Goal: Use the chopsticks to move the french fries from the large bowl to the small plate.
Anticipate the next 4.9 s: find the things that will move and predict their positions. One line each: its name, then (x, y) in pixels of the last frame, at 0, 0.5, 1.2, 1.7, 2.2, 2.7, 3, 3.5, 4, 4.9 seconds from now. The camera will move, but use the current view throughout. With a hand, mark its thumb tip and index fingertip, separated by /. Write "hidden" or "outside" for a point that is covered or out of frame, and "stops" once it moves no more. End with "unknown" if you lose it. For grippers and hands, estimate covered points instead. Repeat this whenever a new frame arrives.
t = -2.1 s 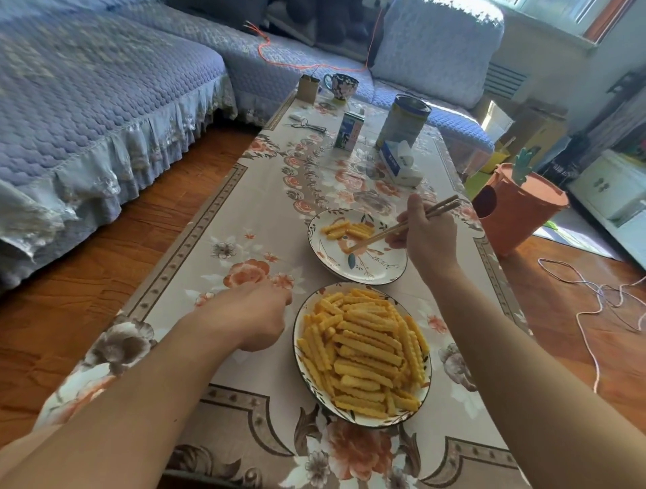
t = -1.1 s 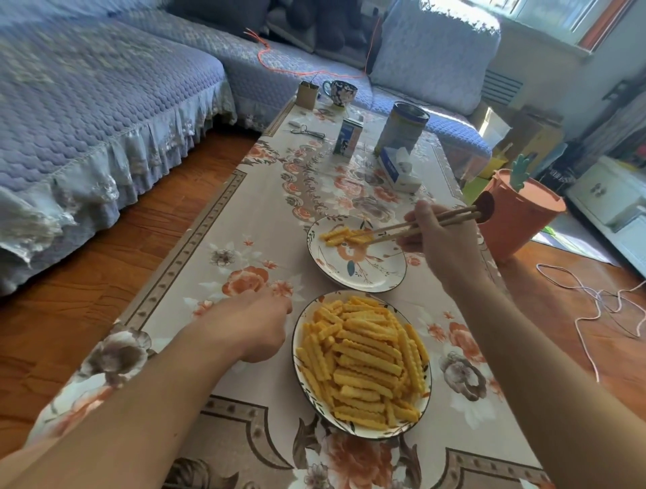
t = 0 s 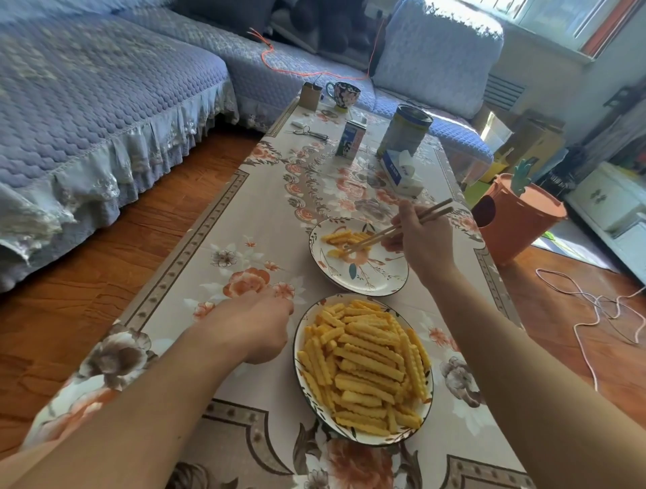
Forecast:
pair of wooden chopsticks: (399, 229) (447, 255) (389, 216) (472, 236) (495, 258) (415, 229) (432, 231) (495, 336) (452, 269) (504, 303)
crinkle-cut french fry: hidden hidden hidden (361, 265) (359, 297) (359, 297) (359, 297) (359, 297) (359, 297) (366, 340)
left hand: (274, 320)/(290, 310) (277, 321)/(292, 306) (274, 318)/(288, 306) (278, 318)/(296, 309) (288, 326)/(304, 319) (282, 319)/(296, 313) (284, 318)/(299, 313) (294, 323)/(306, 318) (285, 321)/(305, 312) (286, 320)/(304, 310)
right hand: (403, 201)/(392, 223) (453, 213)/(438, 243) (394, 193)/(384, 210) (489, 194)/(465, 224) (512, 217)/(487, 243) (419, 204)/(408, 224) (439, 201)/(424, 225) (499, 285)/(476, 323) (462, 234)/(442, 259) (524, 254)/(489, 291)

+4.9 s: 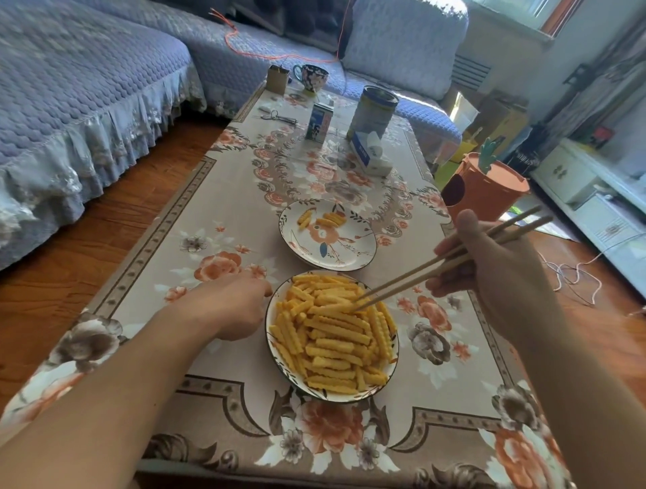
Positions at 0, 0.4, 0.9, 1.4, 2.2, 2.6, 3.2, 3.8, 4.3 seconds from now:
pair of wooden chopsticks: (449, 262) (465, 232) (372, 196) (436, 228) (418, 212) (381, 202) (447, 251) (429, 227) (391, 209)
crinkle-cut french fry: (332, 309) (339, 327) stops
short french fry: hidden hidden (322, 220) (341, 260) hidden hidden hidden hidden hidden
small french fry piece: hidden hidden hidden hidden hidden hidden (335, 219) (335, 219) (341, 233)
right hand: (464, 215)/(438, 253) (477, 194)/(453, 220) (370, 175)/(361, 192) (455, 188)/(430, 220) (426, 186)/(410, 202) (382, 180)/(372, 197) (466, 210)/(440, 242) (442, 199)/(424, 216) (398, 184)/(387, 204)

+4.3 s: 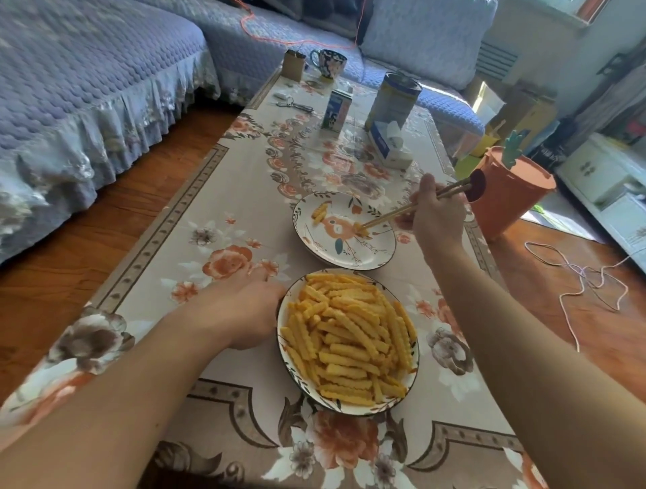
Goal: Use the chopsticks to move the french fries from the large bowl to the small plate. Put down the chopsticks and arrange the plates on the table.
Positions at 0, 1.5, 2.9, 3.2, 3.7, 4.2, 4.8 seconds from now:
pair of wooden chopsticks: (416, 205) (368, 198) (354, 184) (378, 202) (465, 314) (544, 325) (546, 322)
large bowl of french fries: (347, 341) (347, 341) (347, 341) (347, 341) (347, 341) (347, 341) (326, 337)
short french fry: (321, 216) (329, 227) hidden hidden hidden hidden hidden
thin french fry: (319, 210) (319, 210) (315, 211) (330, 229) (331, 326) hidden hidden
left hand: (273, 303)/(286, 295) (269, 300)/(287, 293) (268, 312)/(280, 302) (275, 305)/(288, 296) (273, 303)/(289, 293) (273, 322)/(284, 338) (267, 318)/(277, 325)
right hand: (425, 178)/(411, 200) (371, 163)/(360, 196) (356, 151)/(345, 179) (385, 169)/(370, 200) (481, 265)/(450, 300) (582, 287)/(528, 306) (614, 307)/(572, 314)

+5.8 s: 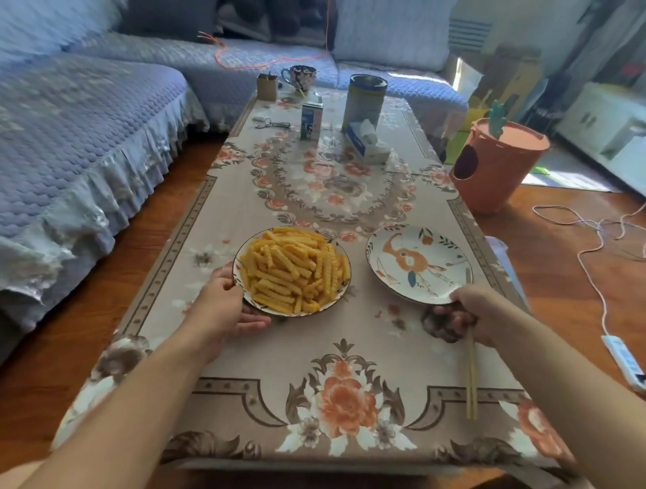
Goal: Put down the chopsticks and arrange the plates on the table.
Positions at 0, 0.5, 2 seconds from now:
pair of wooden chopsticks: (470, 345) (464, 347) (367, 353)
large bowl of french fries: (292, 271) (306, 251) (300, 249)
left hand: (238, 284)/(253, 277) (269, 269)/(271, 265) (256, 346)/(257, 324)
right hand: (457, 301)/(440, 299) (454, 304)/(437, 300) (387, 398)/(370, 373)

